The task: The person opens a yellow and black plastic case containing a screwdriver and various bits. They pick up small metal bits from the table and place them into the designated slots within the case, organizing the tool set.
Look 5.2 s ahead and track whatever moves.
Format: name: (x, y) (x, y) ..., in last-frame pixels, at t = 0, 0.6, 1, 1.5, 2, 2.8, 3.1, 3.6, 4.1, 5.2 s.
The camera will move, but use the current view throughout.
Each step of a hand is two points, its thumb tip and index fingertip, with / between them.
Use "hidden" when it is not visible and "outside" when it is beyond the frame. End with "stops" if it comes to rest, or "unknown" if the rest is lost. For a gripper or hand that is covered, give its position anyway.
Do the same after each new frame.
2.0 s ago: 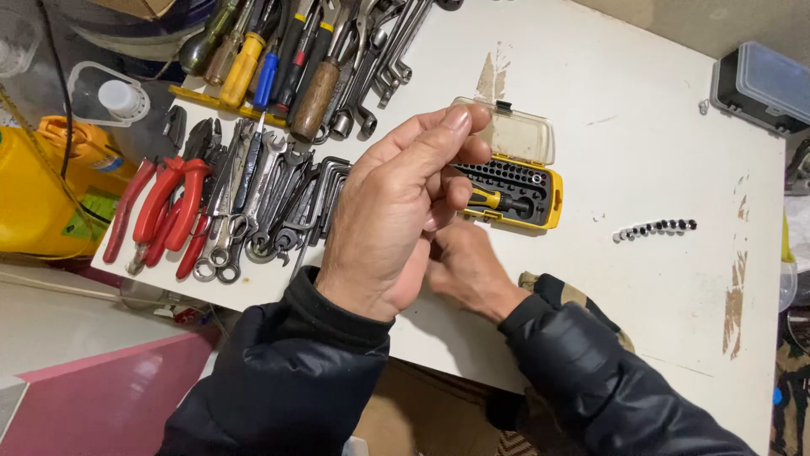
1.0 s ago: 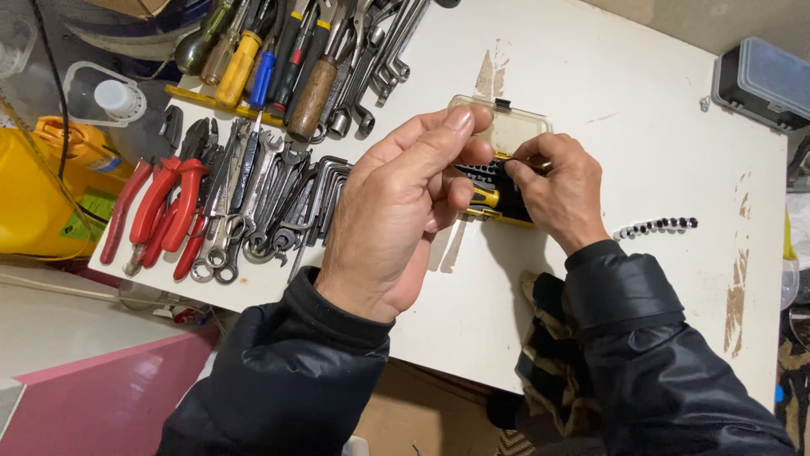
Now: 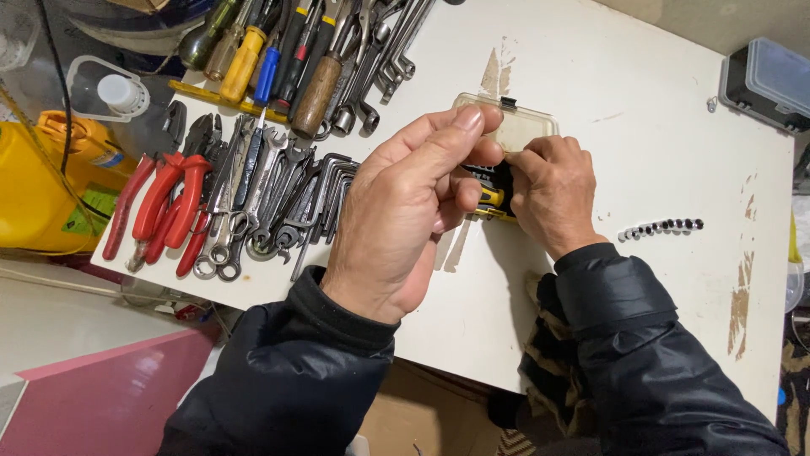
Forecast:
small metal bit: hidden hidden hidden hidden hidden (457, 165) (509, 151) hidden hidden hidden
left hand: (470, 118)/(499, 116) (468, 117)/(494, 112) (471, 121)/(496, 118) (459, 112)/(487, 108) (457, 113)/(487, 111) (462, 115)/(490, 115) (462, 116)/(489, 113) (470, 117)/(495, 117) (471, 118)/(496, 117) (449, 109)/(478, 104)
right hand: (520, 162)/(507, 157) (546, 154)/(537, 140) (514, 166)/(510, 154) (489, 173)/(479, 155) (415, 251)/(431, 254) (458, 207)/(443, 217) (520, 154)/(519, 147) (509, 158)/(504, 152) (505, 159)/(501, 153) (409, 252)/(419, 241)

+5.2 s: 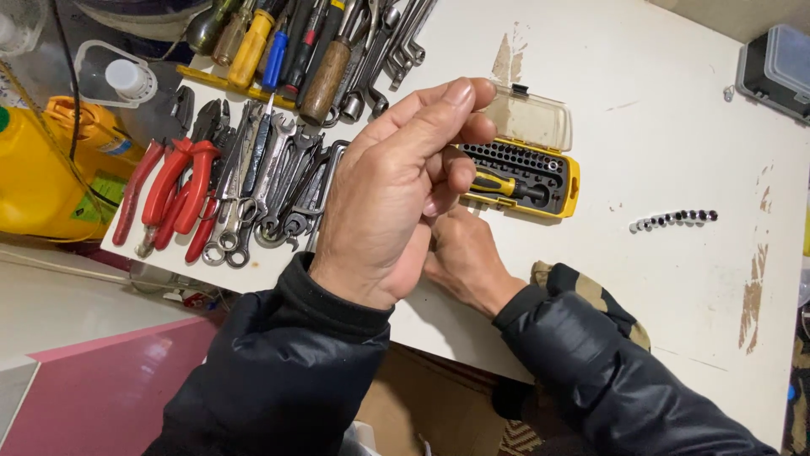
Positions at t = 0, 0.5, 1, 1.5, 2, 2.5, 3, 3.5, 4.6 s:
right hand: (415, 245)/(425, 234) (409, 242)/(425, 244) (412, 241)/(420, 252) (402, 231)/(410, 232) (506, 142)/(511, 142) (507, 141)/(510, 136) (501, 140)/(508, 140) (518, 148)/(515, 147) (527, 146)/(497, 129)

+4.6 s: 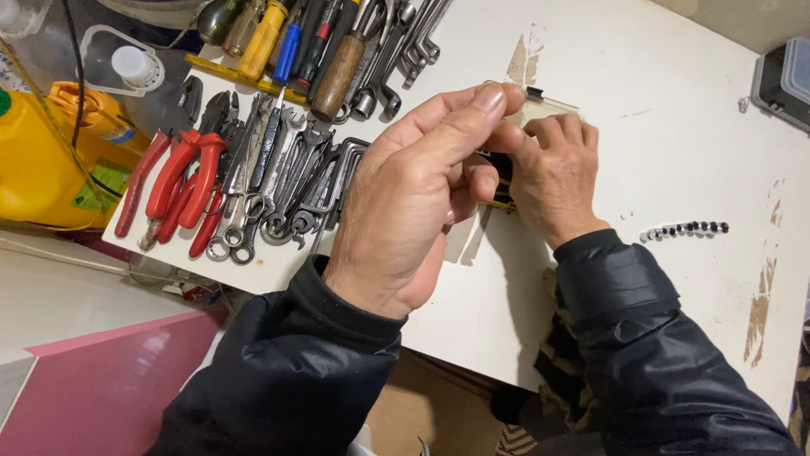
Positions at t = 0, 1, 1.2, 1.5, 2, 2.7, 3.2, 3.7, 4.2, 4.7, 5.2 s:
left hand: (491, 102)/(512, 92) (480, 96)/(508, 94) (484, 100)/(510, 94) (486, 98)/(512, 97) (491, 102)/(516, 99) (496, 102)/(522, 102) (495, 101)/(520, 103) (495, 106)/(520, 106) (492, 104)/(519, 103) (493, 100)/(517, 102) (485, 92)/(510, 93)
right hand: (539, 148)/(510, 129) (414, 220)/(414, 224) (414, 219)/(413, 224) (418, 218)/(418, 225) (439, 215)/(439, 227) (522, 138)/(520, 132) (518, 145)/(509, 141) (528, 152)/(507, 143) (645, 134)/(635, 117) (649, 146)/(652, 130) (591, 144)/(591, 128)

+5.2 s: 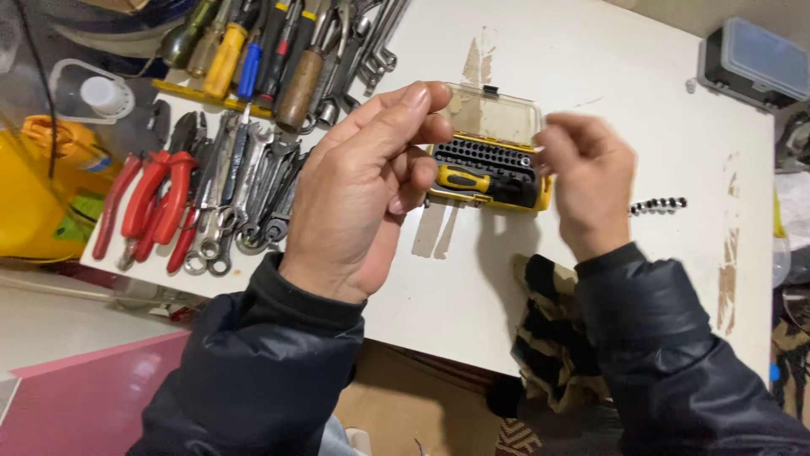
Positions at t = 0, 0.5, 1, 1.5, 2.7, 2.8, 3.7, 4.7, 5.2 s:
right hand: (544, 136)/(542, 122) (382, 247)/(388, 241) (386, 246)/(394, 236) (418, 253)/(413, 247) (481, 137)/(476, 135) (479, 136)/(471, 136) (469, 139)/(463, 138) (480, 217)/(495, 137) (479, 203)/(495, 125)

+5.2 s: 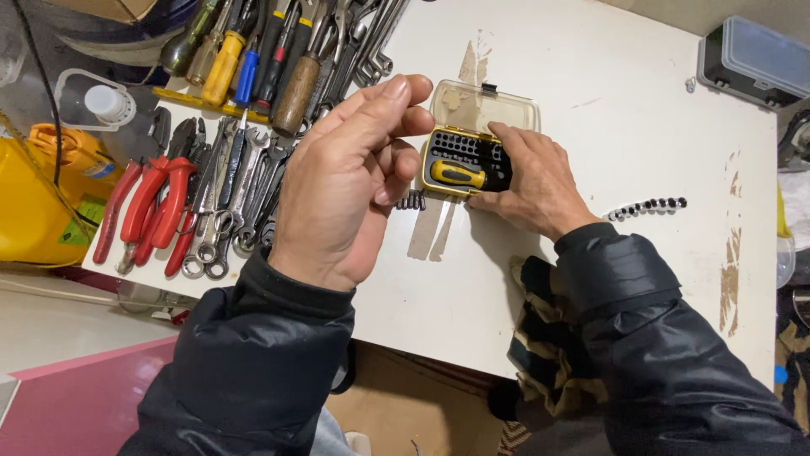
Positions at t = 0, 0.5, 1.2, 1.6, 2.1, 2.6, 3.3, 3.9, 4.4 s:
yellow and black bit case with clear lid: (481, 153) (480, 146) (471, 138) stops
small metal bit: (423, 200) (423, 200) (423, 200) (419, 196) (441, 161) (464, 123) (455, 125) (454, 127) hidden
left hand: (398, 86)/(424, 85) (414, 80)/(433, 84) (400, 70)/(424, 70) (391, 66)/(416, 67) (389, 59)/(411, 61) stops
right hand: (475, 201)/(490, 125) (474, 195)/(490, 117) (424, 207)/(416, 186) (425, 211)/(423, 190) (437, 192)/(429, 190) (481, 136)/(477, 128) (470, 136)/(470, 127) (469, 137)/(468, 127) (465, 137)/(460, 131)

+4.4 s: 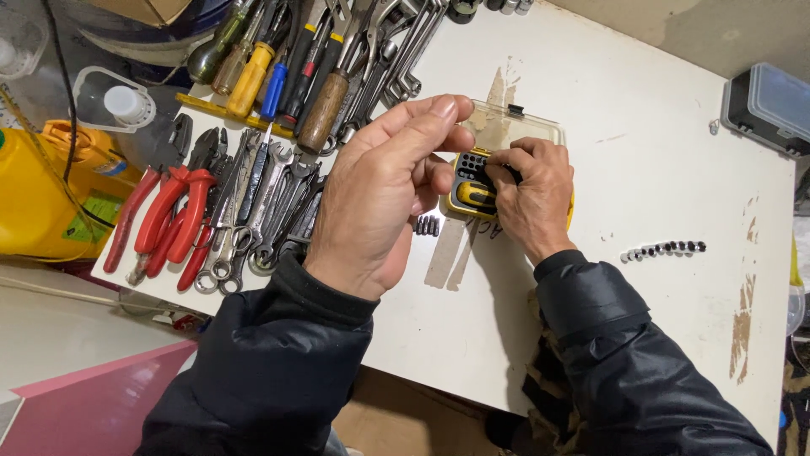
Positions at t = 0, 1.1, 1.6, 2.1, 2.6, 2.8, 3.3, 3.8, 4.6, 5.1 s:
small metal bit: (437, 227) (437, 227) (439, 224) (437, 232) (511, 173) (505, 169) hidden hidden hidden hidden
left hand: (445, 106)/(468, 107) (449, 107)/(475, 104) (452, 109)/(479, 104) (455, 111)/(479, 109) (458, 112)/(481, 109) stops
right hand: (494, 167)/(489, 161) (444, 234)/(439, 216) (443, 235)/(434, 211) (448, 237)/(444, 234) (516, 175)/(517, 173) (510, 173)/(515, 169) (500, 173)/(505, 165) (499, 173)/(502, 168) (441, 230)/(447, 224) (443, 240)/(440, 238)

